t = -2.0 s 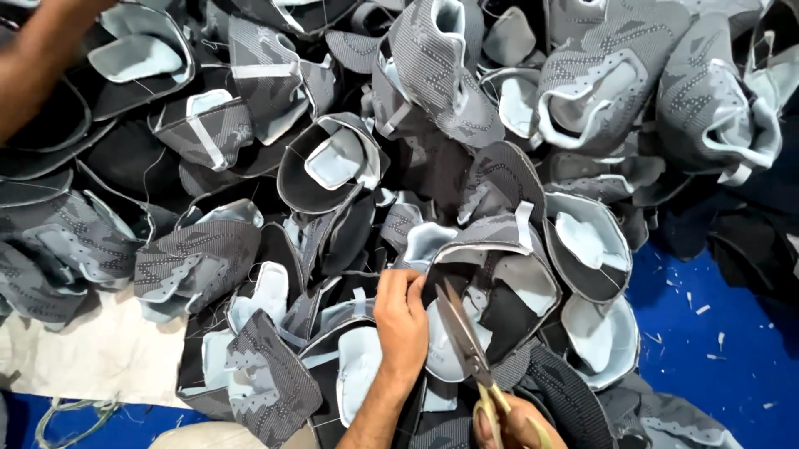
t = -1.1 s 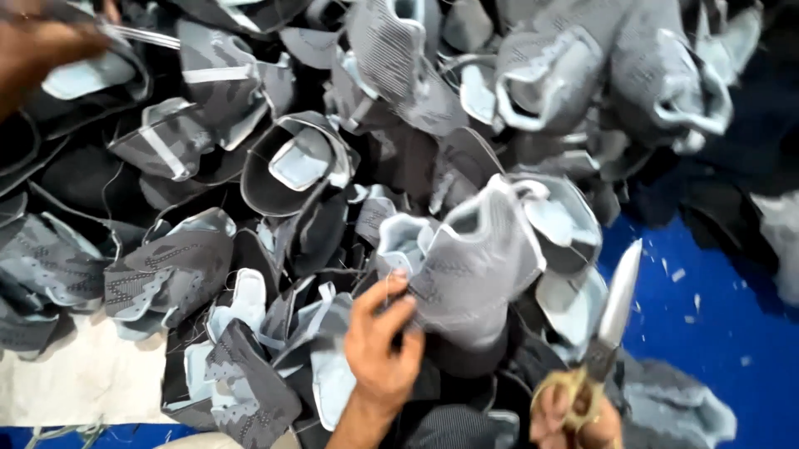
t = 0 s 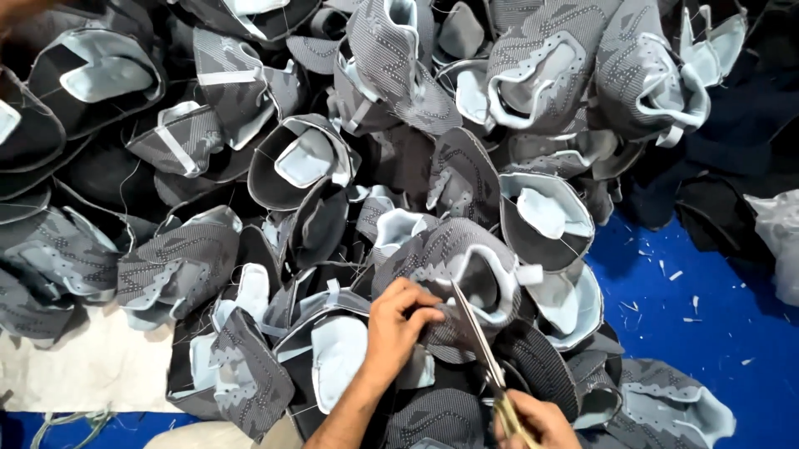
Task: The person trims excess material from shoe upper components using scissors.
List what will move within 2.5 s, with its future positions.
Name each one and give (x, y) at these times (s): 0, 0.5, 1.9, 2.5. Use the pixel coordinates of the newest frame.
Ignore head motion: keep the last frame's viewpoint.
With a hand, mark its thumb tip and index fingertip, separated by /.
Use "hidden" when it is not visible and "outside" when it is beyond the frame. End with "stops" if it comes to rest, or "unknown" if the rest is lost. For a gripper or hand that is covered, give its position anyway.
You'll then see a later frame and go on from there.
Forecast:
brass-handled scissors: (494, 380) (529, 344) (550, 366) (550, 326)
grey knit shoe upper: (452, 284) (428, 257) (388, 255) hidden
left hand: (437, 314)/(434, 304) (348, 258)/(328, 232) (414, 302)/(411, 285) (295, 313)/(264, 284)
right hand: (505, 439)/(500, 425) (536, 385)/(518, 393) (548, 419)/(535, 408) (552, 387)/(529, 367)

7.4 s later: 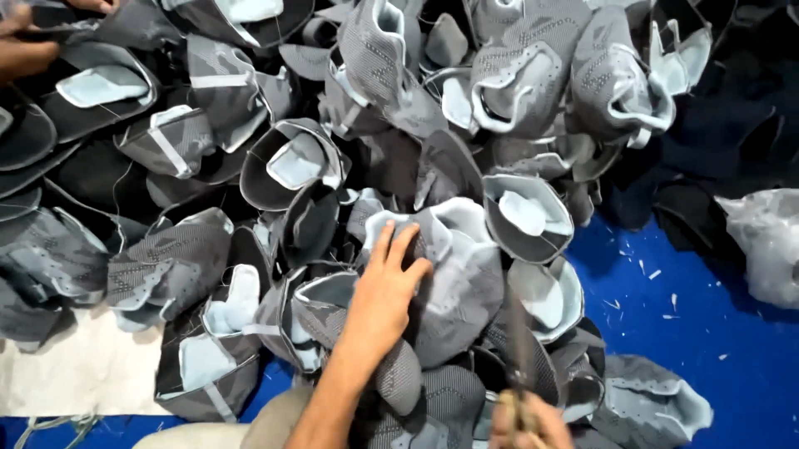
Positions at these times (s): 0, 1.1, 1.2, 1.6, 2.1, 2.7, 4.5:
brass-handled scissors: (518, 374) (505, 414) (497, 412) (488, 399) (500, 398) (480, 394) (477, 399)
grey knit shoe upper: (447, 281) (439, 296) (438, 293) (436, 296) (438, 298) (439, 300) (435, 304)
left hand: (406, 294)/(426, 278) (422, 327)/(422, 324) (418, 325)/(416, 322) (398, 331)/(395, 327) (410, 331)/(400, 325) (409, 334)/(404, 333) (384, 292)/(382, 295)
right hand: (505, 433)/(490, 423) outside/(509, 448) outside (535, 443)/outside (544, 434)/(506, 439) (525, 427)/outside (525, 440)/(481, 432)

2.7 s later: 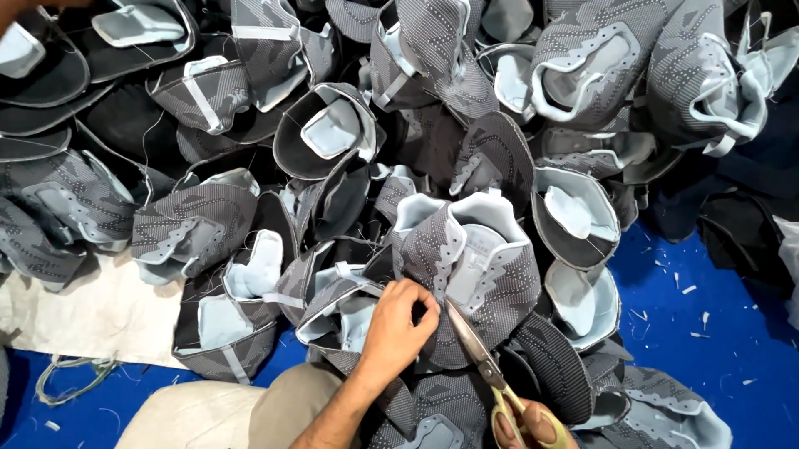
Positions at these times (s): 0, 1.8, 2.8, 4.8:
brass-handled scissors: (491, 373) (485, 376) (502, 366) (512, 385)
left hand: (432, 309)/(427, 307) (411, 263)/(408, 265) (407, 276)/(407, 283) (462, 291)/(461, 280)
right hand: (536, 410)/(505, 429) (531, 422)/(485, 408) (541, 418)/(495, 406) (520, 433)/(507, 411)

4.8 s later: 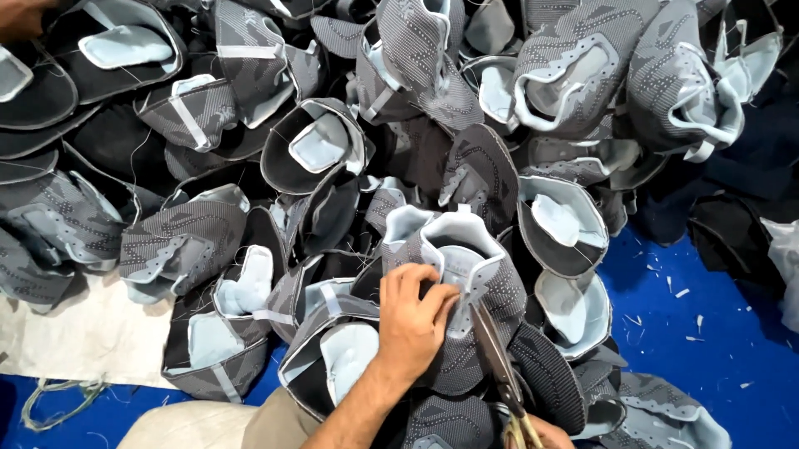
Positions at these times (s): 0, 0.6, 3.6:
left hand: (453, 301)/(451, 290) (443, 295)/(439, 287) (448, 320)/(447, 269)
right hand: (519, 441)/(506, 419) (508, 435)/(503, 411) (525, 426)/(514, 403)

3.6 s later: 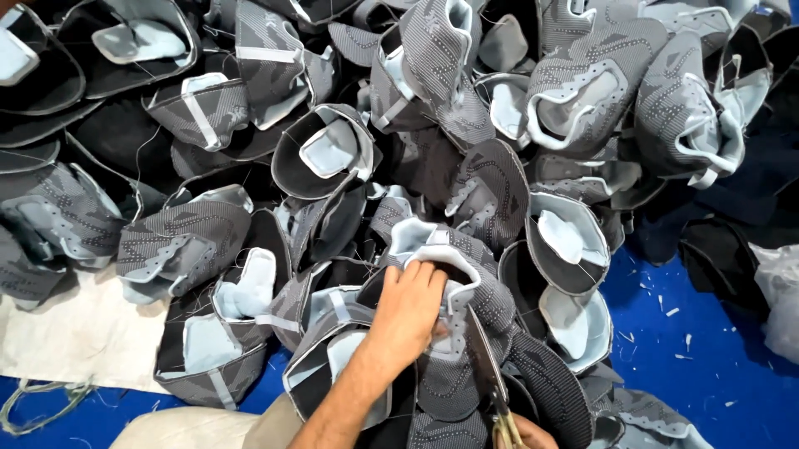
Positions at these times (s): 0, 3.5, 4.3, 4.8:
brass-handled scissors: (498, 393) hidden (497, 414) (484, 399)
grey knit shoe upper: (456, 314) (430, 271) (461, 293) (459, 297)
left hand: (443, 330)/(445, 279) (443, 346)/(430, 335) (450, 341)/(444, 314) (433, 321)/(429, 317)

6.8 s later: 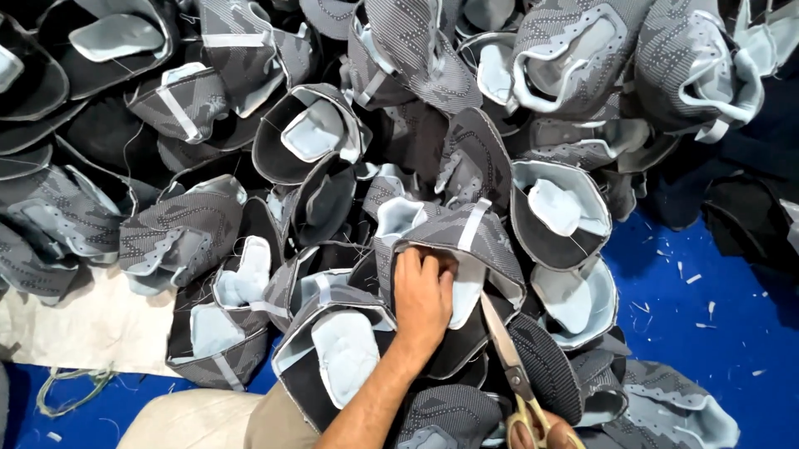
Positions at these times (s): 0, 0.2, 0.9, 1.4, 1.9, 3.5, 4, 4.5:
brass-handled scissors: (516, 377) (508, 361) (498, 353) (505, 363) (505, 359) (494, 367) (499, 364) (479, 363)
left hand: (450, 275)/(444, 265) (451, 278)/(443, 269) (456, 281)/(448, 277) (452, 283)/(448, 278) (454, 285)/(448, 280) (440, 294)/(436, 287) (429, 291)/(418, 282) (390, 277)/(383, 256)
right hand: (562, 421)/(519, 405) (557, 410)/(514, 423) (530, 403)/(510, 417) (551, 409)/(515, 425) (544, 410)/(513, 420) (537, 408)/(503, 428) (541, 407)/(511, 425) (532, 403)/(490, 419)

